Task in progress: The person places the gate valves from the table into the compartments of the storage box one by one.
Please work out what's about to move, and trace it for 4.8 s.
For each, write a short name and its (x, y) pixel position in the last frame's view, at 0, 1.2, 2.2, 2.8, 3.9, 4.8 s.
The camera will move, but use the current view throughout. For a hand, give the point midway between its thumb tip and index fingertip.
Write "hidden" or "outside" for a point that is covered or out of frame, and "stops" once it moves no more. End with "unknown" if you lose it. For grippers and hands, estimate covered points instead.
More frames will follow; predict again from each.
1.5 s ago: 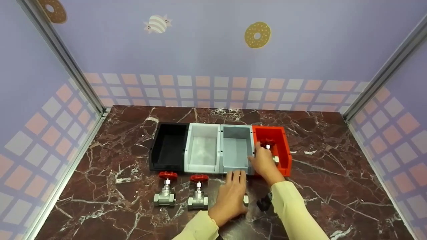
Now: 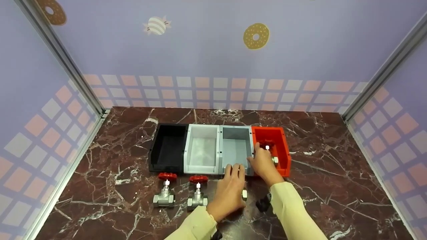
silver gate valve with red handwheel: (236, 187) (235, 180) (235, 174) (234, 171) (234, 168) (234, 164)
left hand: (241, 181) (241, 174) (240, 169) (240, 167) (240, 164) (239, 161)

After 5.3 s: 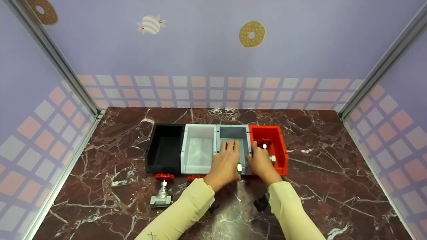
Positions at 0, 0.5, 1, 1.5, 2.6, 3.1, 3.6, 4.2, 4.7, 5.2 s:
silver gate valve with red handwheel: (231, 161) (231, 159) (231, 158) (231, 157) (232, 154) (232, 152) stops
left hand: (236, 156) (236, 154) (235, 153) (236, 151) (237, 149) stops

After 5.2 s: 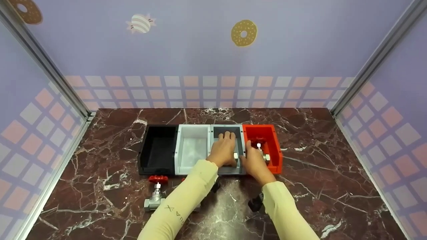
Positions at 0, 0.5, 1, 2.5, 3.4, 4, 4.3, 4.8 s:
left hand: (232, 147) (232, 146) (232, 147) (232, 144) (230, 148) (222, 150) (217, 152) (210, 160)
right hand: (242, 145) (242, 145) (242, 145) (241, 145) (241, 141) (233, 141) (228, 143) (220, 144)

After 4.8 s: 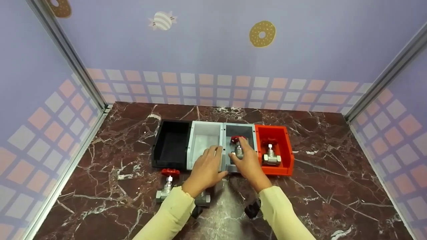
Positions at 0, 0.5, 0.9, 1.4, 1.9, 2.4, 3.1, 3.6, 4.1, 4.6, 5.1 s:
left hand: (222, 157) (216, 163) (212, 171) (211, 181) (209, 184) stops
right hand: (232, 142) (226, 144) (221, 144) stops

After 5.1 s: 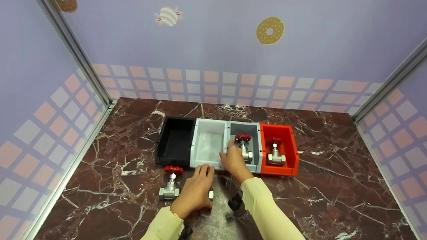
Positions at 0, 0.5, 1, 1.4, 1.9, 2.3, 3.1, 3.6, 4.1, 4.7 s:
silver gate valve with red handwheel: (204, 187) (204, 183) (204, 179) (204, 176) (205, 174) (206, 171) (207, 168) stops
left hand: (210, 182) (210, 179) (211, 174) (211, 172) (212, 169) (212, 168) (213, 165) stops

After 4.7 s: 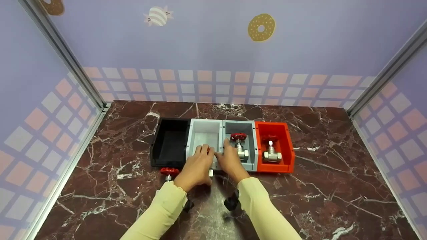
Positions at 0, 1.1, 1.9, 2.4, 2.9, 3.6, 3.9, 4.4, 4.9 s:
silver gate valve with red handwheel: (204, 166) (204, 163) (204, 160) (204, 157) (204, 154) (203, 151) (203, 150) (203, 149) (204, 147)
left hand: (210, 162) (209, 160) (209, 156) (210, 153) (210, 150) (209, 149) (209, 148) (209, 146) (211, 144)

